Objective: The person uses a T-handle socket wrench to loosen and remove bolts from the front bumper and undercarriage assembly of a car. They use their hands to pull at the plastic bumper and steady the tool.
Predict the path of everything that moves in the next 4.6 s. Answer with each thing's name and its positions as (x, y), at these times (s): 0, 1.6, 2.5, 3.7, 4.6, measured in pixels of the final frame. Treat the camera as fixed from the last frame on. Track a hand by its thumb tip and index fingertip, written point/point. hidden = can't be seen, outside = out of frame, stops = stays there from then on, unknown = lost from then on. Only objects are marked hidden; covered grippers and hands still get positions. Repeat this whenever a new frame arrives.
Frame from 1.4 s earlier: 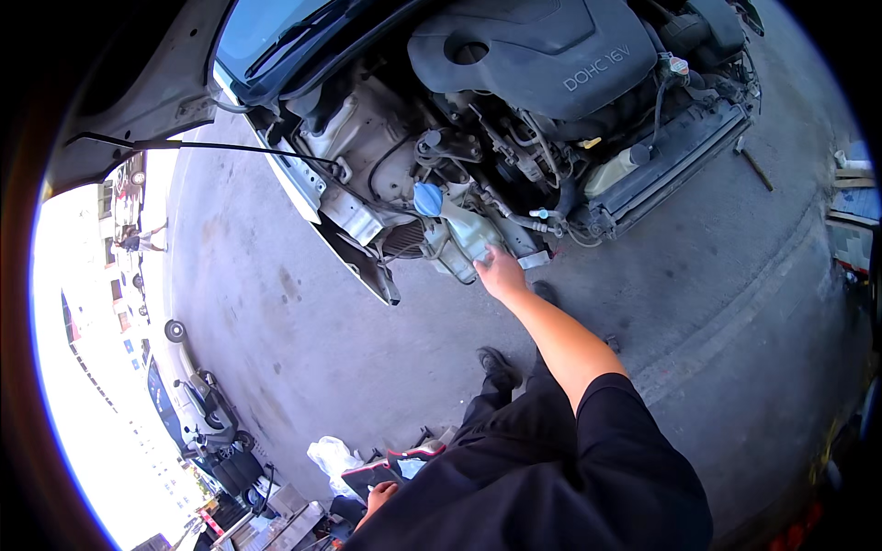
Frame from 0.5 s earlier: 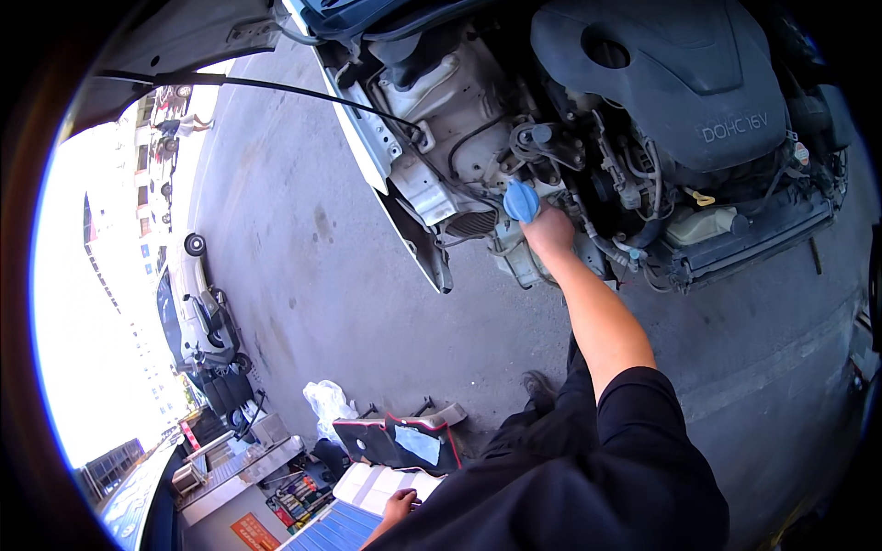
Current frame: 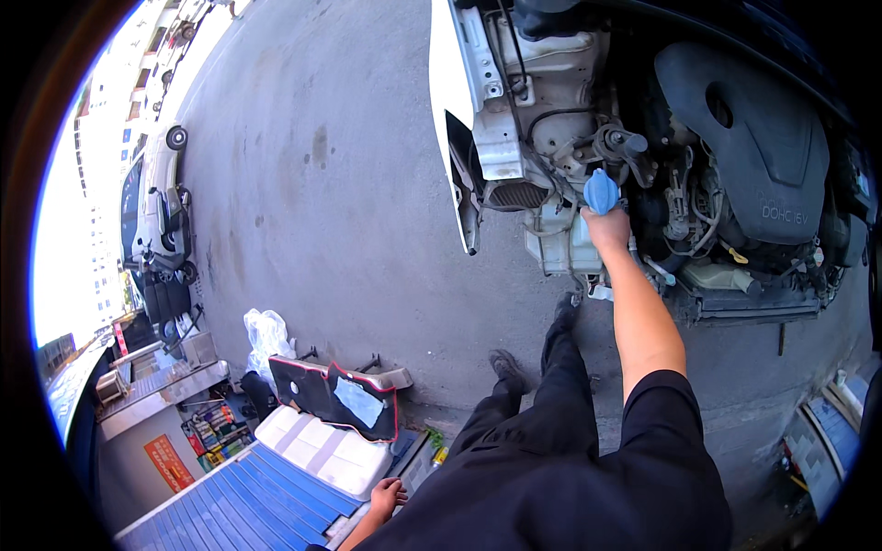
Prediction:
left hand: (399, 479)/(399, 478) (467, 326)/(475, 323) (472, 317)/(480, 314) (477, 315)/(485, 313) (501, 321)/(509, 319)
right hand: (586, 208)/(598, 205) (627, 187)/(631, 194) (621, 190)/(624, 196) (625, 189)/(628, 197) (623, 180)/(628, 187)

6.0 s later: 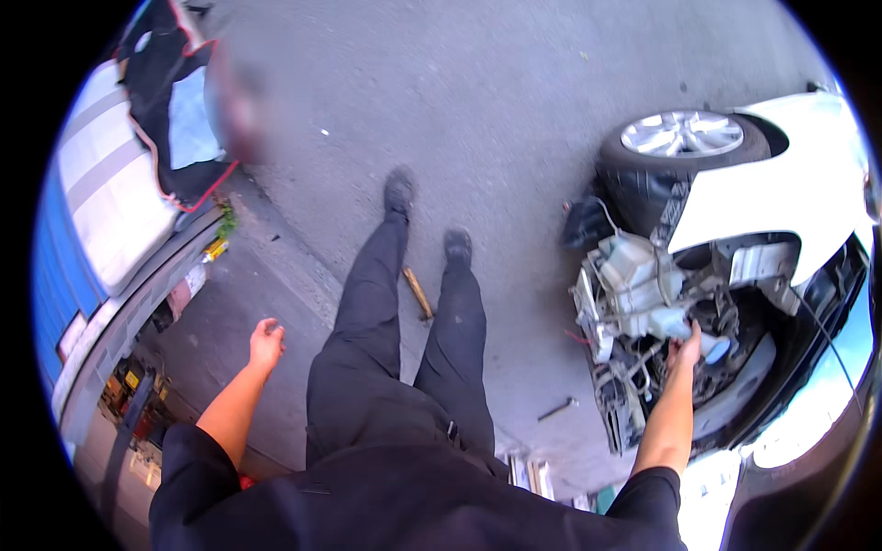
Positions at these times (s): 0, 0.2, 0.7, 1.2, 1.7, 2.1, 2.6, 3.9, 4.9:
left hand: (280, 329)/(276, 321) (276, 394)/(269, 389) (348, 453)/(343, 447) (424, 450)/(424, 446) (399, 455)/(403, 453) (342, 468)/(350, 464) (292, 461)/(290, 458) (265, 477)/(265, 475) (249, 477)/(250, 478)
right hand: (696, 320)/(686, 323) (668, 321)/(661, 323) (487, 284)/(493, 272) (281, 326)/(289, 310) (239, 380)/(239, 368) (212, 407)/(211, 400) (203, 456)/(203, 451) (207, 466)/(206, 464) (197, 461)/(197, 460)

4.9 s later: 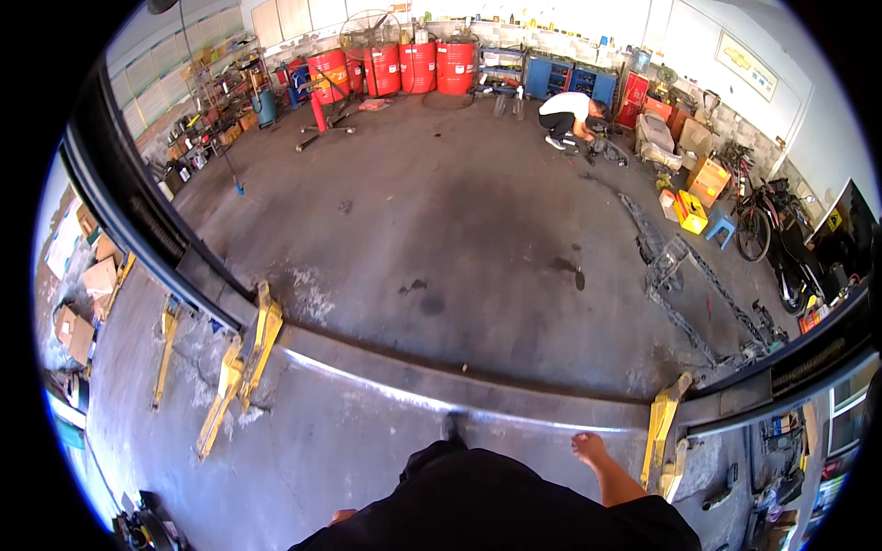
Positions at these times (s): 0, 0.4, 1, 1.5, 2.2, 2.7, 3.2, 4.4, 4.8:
left hand: (360, 515)/(356, 516) (376, 307)/(377, 308) (411, 255)/(405, 260) (416, 163)/(417, 166) (431, 127)/(429, 129) (443, 89)/(443, 89) (453, 82)/(452, 84) (504, 56)/(503, 58) (549, 54)/(549, 55)
right hand: (570, 441)/(569, 444) (566, 384)/(571, 387) (549, 193)/(551, 198) (534, 173)/(536, 176) (508, 99)/(509, 101) (518, 107)/(518, 106) (517, 88)/(518, 89) (524, 78)/(523, 79) (526, 75)/(525, 77)

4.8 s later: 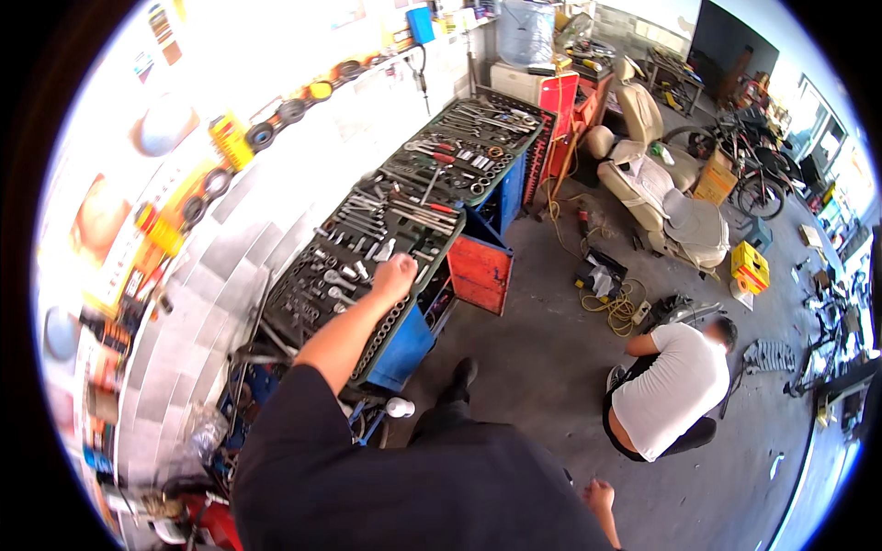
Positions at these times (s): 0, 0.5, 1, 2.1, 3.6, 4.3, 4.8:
metal T-handle socket wrench: (430, 187) (436, 174) (429, 171) (599, 535) hidden hidden hidden
left hand: (417, 265)/(412, 267) (429, 190)/(422, 192) (426, 186)/(421, 189) (626, 484)/(607, 480) unknown
right hand: (592, 481)/(590, 484) (545, 491)/(543, 495) (528, 493)/(525, 496) outside unknown

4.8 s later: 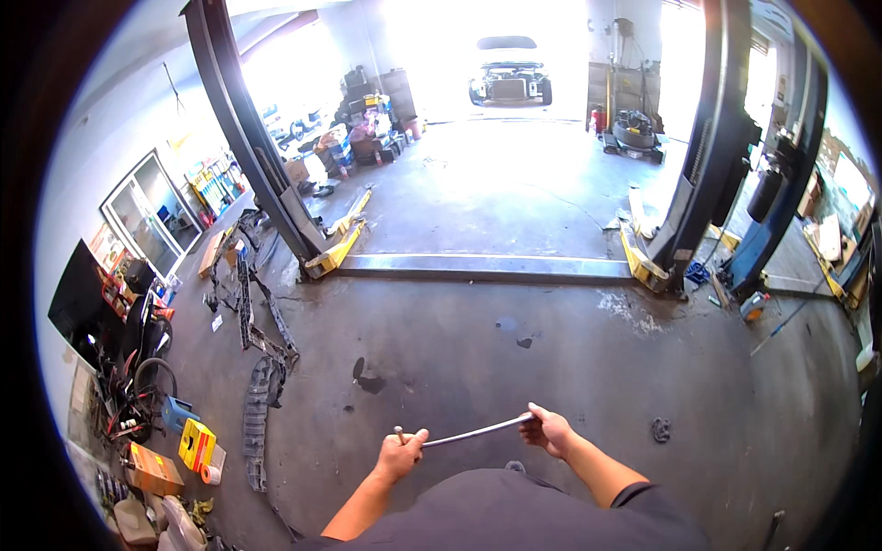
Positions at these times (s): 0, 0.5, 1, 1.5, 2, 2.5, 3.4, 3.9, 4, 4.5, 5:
metal T-handle socket wrench: (469, 434) (419, 279) (424, 191) (400, 150) (408, 128) (416, 110) (436, 94) (431, 86) (433, 85) (446, 79) (445, 74)
left hand: (423, 433)/(417, 456) (387, 285)/(387, 301) (403, 184)/(397, 192) (383, 150)/(380, 158) (395, 124)/(390, 130) (404, 107)/(401, 112) (428, 90)/(425, 93) (423, 86)/(422, 88) (425, 85)/(424, 87) (440, 76)/(438, 78) (438, 73)/(437, 74)
right hand: (531, 405)/(522, 420) (458, 254)/(453, 264) (458, 188)/(453, 192) (422, 142)/(420, 144) (430, 125)/(427, 126) (433, 110)/(431, 111) (450, 95)/(448, 95) (442, 83)/(441, 84) (444, 82)/(442, 83) (457, 80)/(455, 80) (454, 73)/(453, 74)

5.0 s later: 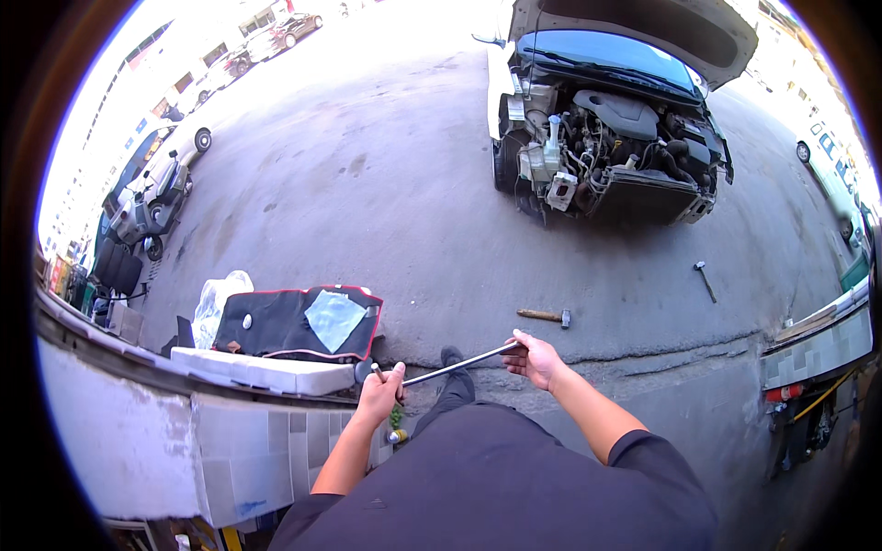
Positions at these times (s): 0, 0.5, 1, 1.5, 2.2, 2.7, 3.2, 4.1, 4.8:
metal T-handle socket wrench: (453, 366) (476, 208) (476, 154) (476, 172) (514, 196) (514, 194) (529, 187) stops
left hand: (403, 363)/(399, 395) (440, 190)/(429, 207) (455, 135)/(454, 142) (455, 159)/(459, 162) (491, 197)/(492, 198) (490, 199)/(492, 199) (511, 192)/(512, 193) (512, 189)/(514, 185) (512, 182)/(514, 188)
right hand: (520, 333)/(510, 345) (527, 215)/(519, 219) (513, 172)/(508, 172) (504, 188)/(499, 187) (537, 194)/(534, 195) (535, 190)/(530, 193) (547, 184)/(541, 188) (549, 183)/(542, 184) (534, 182)/(526, 182)

